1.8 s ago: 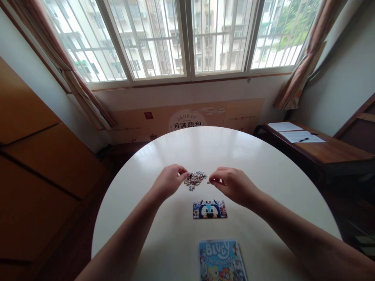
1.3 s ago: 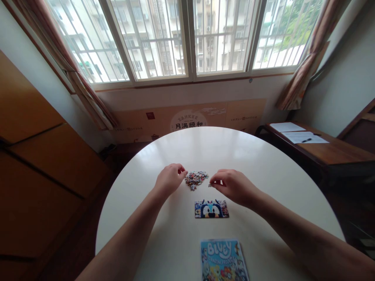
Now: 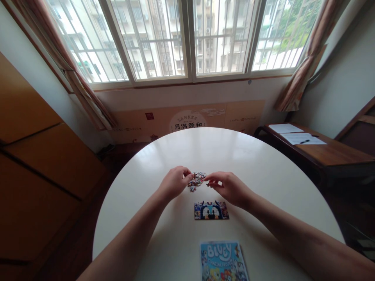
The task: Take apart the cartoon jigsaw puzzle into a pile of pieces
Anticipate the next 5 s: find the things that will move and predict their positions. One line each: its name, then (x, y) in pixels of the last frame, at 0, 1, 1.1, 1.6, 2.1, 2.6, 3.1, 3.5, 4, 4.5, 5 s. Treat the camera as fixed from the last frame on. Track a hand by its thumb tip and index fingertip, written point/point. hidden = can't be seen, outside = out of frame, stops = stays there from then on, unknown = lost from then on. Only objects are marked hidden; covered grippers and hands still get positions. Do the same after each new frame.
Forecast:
left hand: (193, 175)/(192, 180) (196, 199)/(196, 200) (196, 206)/(198, 204) (195, 208)/(193, 211) (194, 208)/(194, 213) (185, 192)/(183, 196) (189, 185)/(186, 188) (188, 173)/(188, 173) (195, 191)/(196, 194) (200, 205)/(201, 208) (202, 203)/(203, 207)
right hand: (211, 185)/(203, 183) (217, 191)/(213, 192) (218, 202)/(212, 204) (210, 210)/(206, 207) (211, 210)/(203, 206) (210, 212)/(204, 206) (212, 213)/(205, 207) (212, 211)/(205, 206) (213, 212)/(206, 204) (215, 210)/(208, 205) (218, 204)/(212, 201)

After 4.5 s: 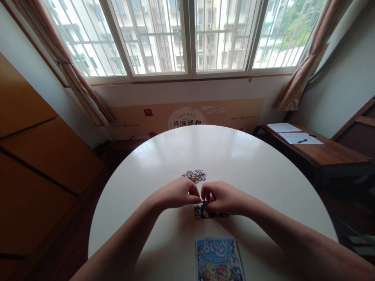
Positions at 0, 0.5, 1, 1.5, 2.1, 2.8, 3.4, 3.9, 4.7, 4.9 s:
cartoon jigsaw puzzle section: (209, 211) (210, 207) (208, 207) (207, 207) (207, 201) (203, 194) (201, 191) (200, 192) (203, 192) (203, 189)
left hand: (198, 202)/(198, 205) (199, 200)/(200, 204) (197, 194)/(197, 197) (188, 172)/(188, 169) (203, 194)/(203, 197) (200, 188)/(199, 192) (199, 186)/(195, 191) (199, 186)/(195, 191) (201, 185)/(198, 189) (202, 183)/(199, 186)
right hand: (212, 207)/(205, 203) (215, 201)/(209, 198) (217, 200)/(210, 201) (216, 200)/(210, 200) (213, 196)/(208, 193) (213, 193)/(206, 186) (212, 189)/(208, 185) (212, 189)/(207, 187) (209, 185)/(207, 181) (208, 183)/(204, 175)

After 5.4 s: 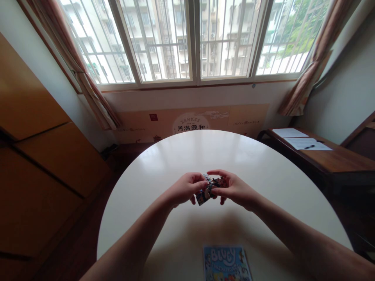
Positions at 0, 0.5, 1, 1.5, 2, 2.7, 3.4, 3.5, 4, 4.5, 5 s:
cartoon jigsaw puzzle section: (216, 187) (219, 185) (219, 186) (222, 183) (221, 182) (222, 181) (222, 180) (223, 180) (219, 184) stops
small blue and white puzzle chunk: (203, 197) (204, 195) (205, 193) (205, 193) (206, 194) (208, 198) (214, 209) (215, 214) (215, 222) stops
left hand: (211, 185)/(206, 188) (204, 181)/(200, 185) (197, 180)/(194, 186) (200, 185)/(200, 186) (205, 195)/(205, 194) (209, 200)/(208, 196) (213, 211)/(210, 207) (215, 220)/(211, 215) (207, 184)/(204, 186) stops
right hand: (211, 192)/(207, 175) (212, 192)/(207, 173) (216, 191)/(210, 179) (217, 187)/(214, 178) (217, 186)/(215, 178) (219, 184)/(215, 176) (219, 184)/(217, 176) (219, 184)/(218, 176) (215, 189)/(218, 183) (212, 186)/(213, 186) (212, 180)/(212, 184)

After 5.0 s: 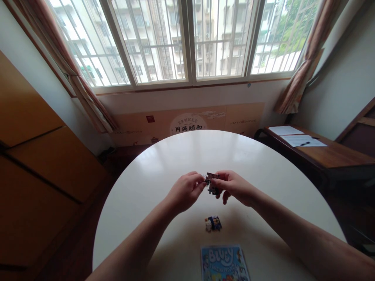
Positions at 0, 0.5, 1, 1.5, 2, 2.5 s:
small jigsaw piece: hidden (208, 181) (208, 181) (201, 178) hidden hidden
left hand: (204, 183)/(203, 190) (206, 185)/(204, 191) (209, 184)/(206, 191) (200, 179)/(199, 186) (187, 176)/(188, 182) (206, 182)/(205, 188)
right hand: (209, 182)/(209, 185) (209, 180)/(211, 184) (210, 180)/(210, 183) (212, 176)/(212, 179) (214, 174)/(213, 176) (207, 186)/(210, 190)

